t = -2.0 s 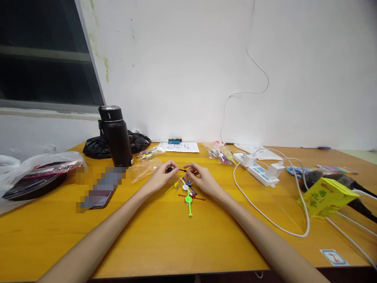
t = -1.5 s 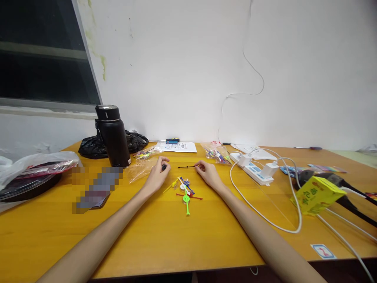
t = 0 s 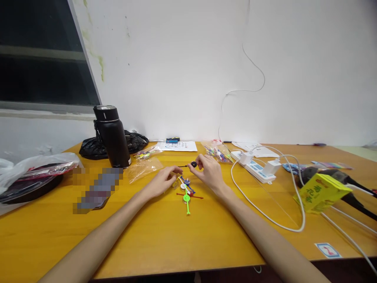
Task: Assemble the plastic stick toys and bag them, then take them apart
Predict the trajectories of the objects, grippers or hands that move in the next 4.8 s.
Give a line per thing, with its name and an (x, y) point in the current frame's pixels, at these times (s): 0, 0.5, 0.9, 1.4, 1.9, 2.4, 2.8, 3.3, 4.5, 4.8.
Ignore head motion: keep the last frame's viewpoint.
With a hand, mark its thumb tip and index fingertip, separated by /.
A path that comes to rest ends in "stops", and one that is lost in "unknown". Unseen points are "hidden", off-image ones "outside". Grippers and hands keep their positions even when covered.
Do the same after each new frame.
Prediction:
black suction disc: (194, 164) (204, 162) (211, 166) stops
yellow plastic stick: (177, 178) (177, 181) (175, 174) (177, 169) (181, 165) (180, 169) (177, 172) (176, 171) (180, 167) (180, 163)
yellow suction disc: (174, 184) (174, 183) (176, 177) (178, 170) (182, 168) (181, 171) (180, 171) (178, 172) (168, 168) (162, 164)
left hand: (179, 175)/(184, 173) (180, 184)/(185, 177) (177, 177)/(182, 171) (180, 168)/(176, 168) (182, 167)/(182, 168) (182, 170)/(182, 171) (184, 174)/(178, 174) (184, 177)/(182, 173) (179, 167)/(176, 168) (174, 161)/(171, 163)
right hand: (190, 164)/(197, 166) (205, 164)/(203, 161) (210, 166)/(212, 163) (180, 173)/(177, 171) (181, 173)/(184, 169) (183, 171)/(180, 168) (181, 172)/(180, 173) (183, 172)/(178, 169) (184, 170)/(182, 169) (189, 164)/(188, 163)

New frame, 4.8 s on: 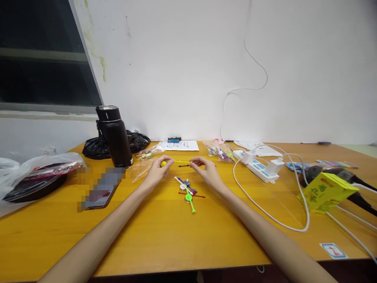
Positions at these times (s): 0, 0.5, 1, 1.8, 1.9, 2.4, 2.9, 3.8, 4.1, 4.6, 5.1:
yellow suction disc: (164, 164) (164, 165) (165, 167) (174, 166) (177, 167) (184, 170) (206, 164) stops
white plastic stick: (184, 185) (184, 185) (184, 185) (184, 185) (184, 185) (184, 185) (184, 185) (186, 173) (184, 169) (188, 168) (183, 166)
white suction disc: (183, 186) (183, 186) (183, 186) (183, 186) (183, 186) (183, 186) (183, 186) (183, 177) (180, 171) (185, 170) (182, 169)
left hand: (176, 160)/(173, 163) (175, 163)/(174, 162) (175, 164)/(173, 163) (177, 167)/(177, 163) (179, 168)/(181, 165) (183, 171)/(188, 166) (184, 176)/(185, 178) (184, 174)/(185, 175) (182, 167)/(183, 169) (186, 172)/(187, 166) (183, 167)/(186, 164)
right hand: (191, 164)/(190, 163) (192, 163)/(190, 162) (197, 166)/(196, 165) (189, 169)/(184, 164) (184, 174)/(181, 166) (183, 175)/(184, 169) (206, 165)/(207, 163) (193, 166)/(191, 167) (185, 170)/(182, 167) (187, 166)/(189, 170) (183, 168)/(181, 164)

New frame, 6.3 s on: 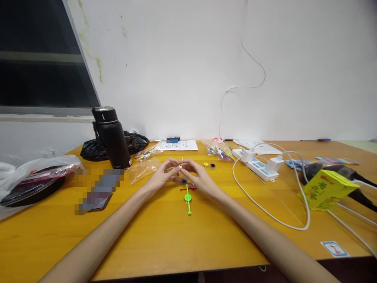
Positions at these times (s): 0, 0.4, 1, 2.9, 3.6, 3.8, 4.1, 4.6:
white suction disc: (180, 167) (182, 168) hidden hidden hidden (169, 170) (174, 171) (176, 173)
left hand: (181, 168)/(181, 166) (182, 169)/(184, 167) (180, 167)/(180, 173) (173, 165)/(173, 167) (173, 168)/(175, 167) (172, 167)/(176, 165) (177, 164)/(181, 166) (179, 165)/(187, 167)
right hand: (181, 170)/(178, 167) (181, 170)/(179, 164) (182, 170)/(177, 166) (192, 168)/(191, 170) (188, 169)/(183, 168) (185, 169)/(180, 166) (178, 177)/(175, 169) (177, 177)/(175, 173)

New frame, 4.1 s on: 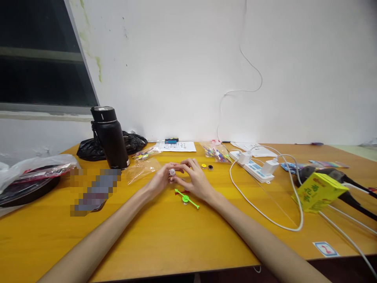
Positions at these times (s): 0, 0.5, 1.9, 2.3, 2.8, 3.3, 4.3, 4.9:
white suction disc: (172, 172) (174, 175) (217, 161) (218, 155) (216, 165) stops
blue plastic stick: (180, 183) (180, 183) (180, 183) (183, 184) (179, 168) (183, 174) (184, 169) (191, 168)
blue suction disc: (182, 182) (182, 182) (182, 182) (183, 184) (177, 169) (181, 171) (174, 172) (167, 171)
left hand: (175, 166)/(179, 167) (178, 166)/(185, 168) (182, 183)/(187, 181) (183, 183)/(190, 181) (175, 167)/(178, 171) (179, 170)/(182, 171) (175, 171)/(176, 177) (175, 171)/(174, 169)
right hand: (176, 179)/(173, 170) (175, 178)/(173, 174) (216, 163)/(218, 164) (215, 159)/(216, 160) (186, 171)/(182, 163) (182, 170)/(180, 166) (183, 168)/(181, 170) (189, 170)/(185, 170)

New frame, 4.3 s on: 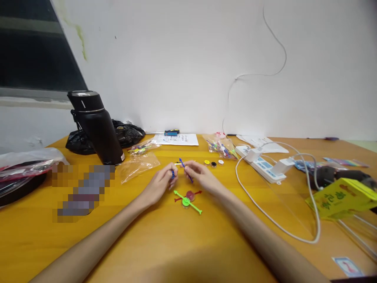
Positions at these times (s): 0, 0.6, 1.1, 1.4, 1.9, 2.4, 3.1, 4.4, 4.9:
blue plastic stick: (185, 169) (195, 170) (184, 175) (185, 169) (178, 168) (178, 169) hidden (182, 187) (182, 187)
blue suction disc: (173, 173) (165, 171) (167, 177) (164, 175) (161, 171) (163, 170) (170, 181) hidden (213, 161)
left hand: (174, 171)/(175, 178) (175, 170)/(174, 168) (180, 173)/(178, 174) (177, 172)/(175, 170) (174, 167)/(172, 167) (171, 167)/(170, 166) (173, 174)/(175, 177) (179, 185)/(181, 186) (182, 193)/(181, 194)
right hand: (184, 168)/(181, 169) (190, 170)/(186, 169) (188, 173)/(183, 173) (191, 168)/(188, 166) (191, 167)/(189, 166) (190, 166)/(188, 166) (173, 185)/(171, 177) (212, 158)/(211, 160) (206, 156)/(202, 158)

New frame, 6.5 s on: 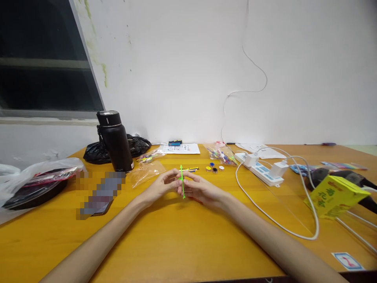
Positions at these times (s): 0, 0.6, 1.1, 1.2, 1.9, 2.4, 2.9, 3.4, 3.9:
green plastic stick: (183, 182) (183, 187) (185, 181) (183, 175) (181, 171) (187, 166) (185, 171) stops
green suction disc: (181, 181) (179, 182) (176, 184) (174, 182) (163, 172) (161, 173) (168, 178) stops
red stick toy with suction disc: hidden hidden hidden (194, 191) hidden hidden hidden (198, 169) (202, 169)
left hand: (183, 182)/(180, 183) (183, 183)/(180, 185) (183, 185)/(183, 187) (184, 182)/(183, 183) (176, 170)/(172, 173) (172, 168)/(170, 169) (178, 176)/(178, 175) (176, 175)/(176, 174) (176, 174)/(175, 173)
right hand: (185, 182)/(178, 179) (184, 182)/(181, 182) (187, 175)/(187, 185) (186, 175)/(186, 182) (189, 173)/(188, 174) (196, 168)/(197, 170) (196, 172)/(195, 171) (203, 172)/(201, 171) (205, 171)/(203, 169)

